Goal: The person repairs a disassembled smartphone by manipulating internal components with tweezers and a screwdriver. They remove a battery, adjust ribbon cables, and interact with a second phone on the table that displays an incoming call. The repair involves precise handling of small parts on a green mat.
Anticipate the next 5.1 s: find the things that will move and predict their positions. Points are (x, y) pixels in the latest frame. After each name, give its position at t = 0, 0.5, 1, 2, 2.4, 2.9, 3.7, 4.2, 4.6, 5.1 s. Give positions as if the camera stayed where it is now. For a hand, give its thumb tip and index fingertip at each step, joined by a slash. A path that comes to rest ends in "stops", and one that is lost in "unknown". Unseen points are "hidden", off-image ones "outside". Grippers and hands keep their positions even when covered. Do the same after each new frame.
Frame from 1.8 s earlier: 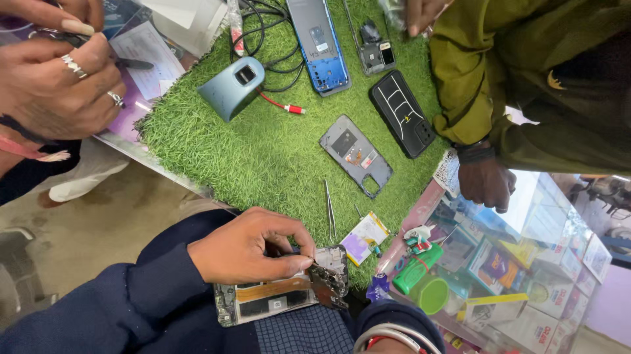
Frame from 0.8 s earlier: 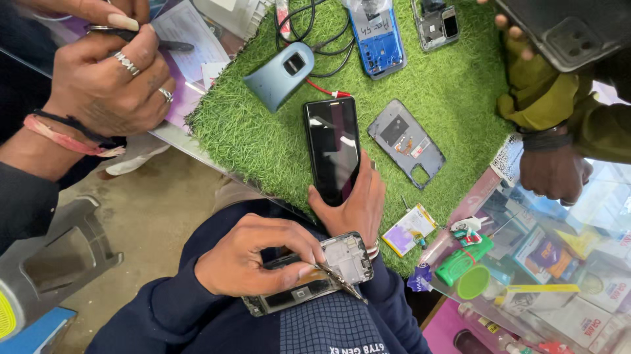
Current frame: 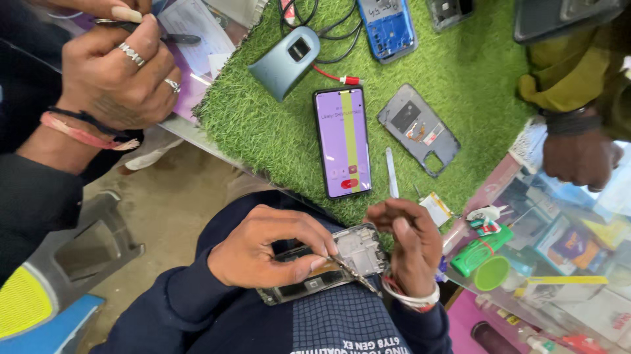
left hand: (316, 263)/(321, 252) (324, 248)/(322, 236) (332, 259)/(330, 245) (341, 265)/(325, 246) (334, 261)/(324, 250) (330, 264)/(325, 250) (326, 260)/(323, 247) (330, 255)/(326, 244) (337, 260)/(330, 251) (331, 257)/(325, 247)
right hand: (400, 224)/(393, 203) (349, 267)/(361, 218) (352, 257)/(357, 232) (347, 255)/(349, 237) stops

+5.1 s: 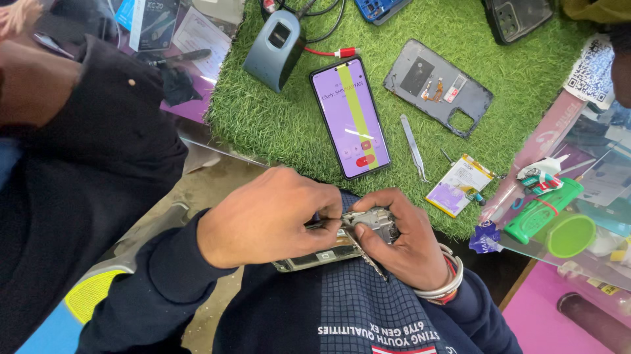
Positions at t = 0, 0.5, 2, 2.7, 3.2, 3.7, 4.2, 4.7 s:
opened smartphone chassis with orange ribbon cable: (331, 243) (331, 244) (329, 248) (328, 249) (327, 249) (326, 248) (331, 237) (350, 210)
phone motherboard with copper shield: (364, 252) (361, 250) (365, 256) (366, 254) (367, 254) (368, 253) (364, 245) (385, 192)
left hand: (331, 233)/(324, 224) (330, 235)/(318, 224) (337, 235)/(328, 226) (335, 236)/(335, 224) (337, 238)/(336, 226) (336, 237)/(335, 223) (332, 236)/(341, 197) (343, 205)/(349, 162)
right hand: (360, 227)/(363, 206) (356, 226)/(363, 205) (362, 229)/(364, 218) (364, 230)/(364, 217) (363, 229)/(363, 218) (362, 228)/(362, 219) (361, 226)/(363, 187) (439, 185)/(417, 175)

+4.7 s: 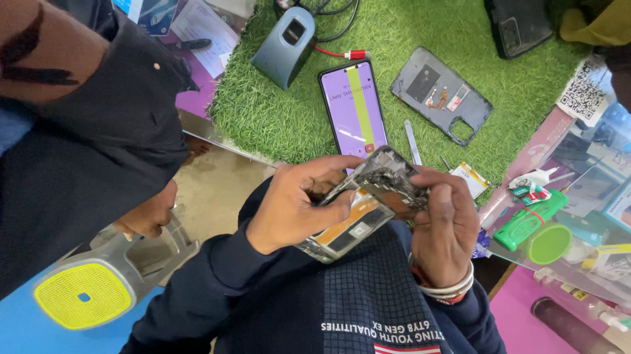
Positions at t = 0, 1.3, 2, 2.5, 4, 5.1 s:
opened smartphone chassis with orange ribbon cable: (357, 208) (370, 205) (368, 209) (365, 204) (363, 210) (348, 193)
phone motherboard with copper shield: (392, 192) (395, 178) (395, 181) (390, 176) (383, 184) (355, 152)
left hand: (352, 202)/(359, 161) (362, 184)/(357, 171) (358, 181)/(361, 168) (356, 176)/(357, 161) (365, 194)/(369, 171) (356, 162)/(363, 151)
right hand: (445, 187)/(423, 177) (424, 190)/(436, 181) (421, 188)/(432, 184) (425, 201)/(429, 184) (409, 205)/(414, 186) (376, 205)/(382, 172)

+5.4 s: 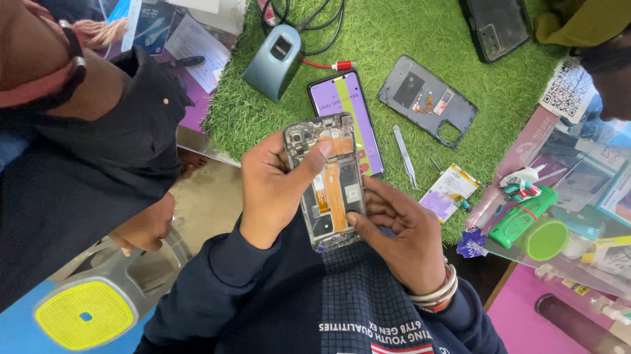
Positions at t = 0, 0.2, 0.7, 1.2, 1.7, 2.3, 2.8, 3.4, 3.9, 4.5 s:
opened smartphone chassis with orange ribbon cable: (326, 183) (324, 182) (326, 188) (344, 207) (351, 215) (357, 222) (363, 223) (370, 226) stops
phone motherboard with copper shield: (320, 140) (318, 137) (318, 145) (345, 172) (355, 182) (359, 191) (366, 191) (379, 196) stops
left hand: (325, 148)/(327, 137) (321, 147)/(324, 138) (320, 154)/(326, 142) (345, 183)/(349, 169) (354, 195)/(357, 185) (361, 205)/(361, 195) (368, 204)/(369, 192) (380, 208)/(376, 196) stops
right hand: (355, 220)/(365, 179) (362, 214)/(365, 184) (369, 213)/(365, 200) (386, 211)/(383, 188) (393, 211)/(387, 196) (397, 210)/(398, 199) (407, 208)/(405, 196) (412, 206)/(418, 203) (418, 212)/(412, 198) (411, 209)/(417, 201)

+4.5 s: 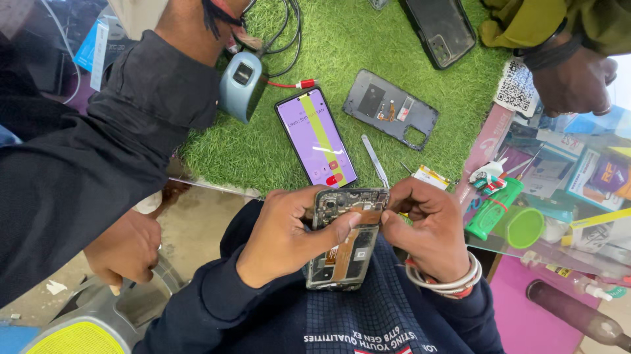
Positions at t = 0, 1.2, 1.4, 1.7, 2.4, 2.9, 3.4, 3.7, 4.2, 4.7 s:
opened smartphone chassis with orange ribbon cable: (344, 239) (342, 239) (341, 239) (341, 238) (340, 238) (350, 232) (350, 222) (355, 221) (352, 225) (354, 230)
phone motherboard with copper shield: (351, 208) (349, 207) (349, 207) (348, 208) (341, 206) (362, 199) (363, 187) (372, 185) (364, 190) (371, 196)
left hand: (352, 223)/(350, 214) (350, 220)/(353, 208) (350, 220)/(352, 207) (348, 221)/(349, 213) (338, 217)/(339, 202) (351, 216)/(358, 205) (340, 233)/(354, 190) (349, 224)/(353, 204) (348, 220)/(346, 208) (355, 226)/(352, 212)
right hand: (385, 217)/(389, 209) (385, 220)/(386, 210) (383, 223)/(385, 211) (389, 217)/(384, 206) (381, 214)/(379, 206) (383, 207)/(381, 194) (385, 198)/(388, 185) (392, 197)/(396, 186) (385, 200)/(383, 189) (365, 213)/(382, 168)

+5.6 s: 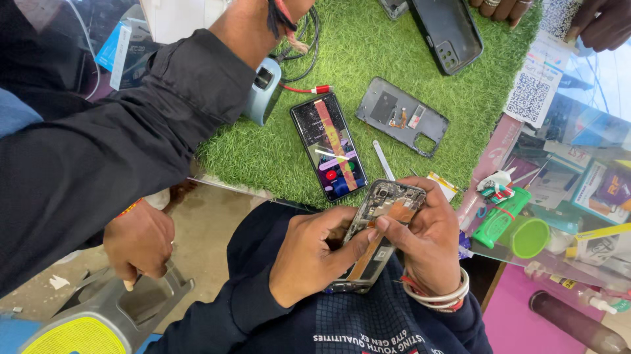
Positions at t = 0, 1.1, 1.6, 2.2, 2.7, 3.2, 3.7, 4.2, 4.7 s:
right hand: (383, 221)/(399, 184) (387, 220)/(407, 184) (388, 219)/(407, 182) (387, 220)/(408, 180) (389, 220)/(410, 181) (387, 223)/(407, 183) (386, 223)/(405, 183) (386, 221)/(406, 187) (400, 212)/(400, 185)

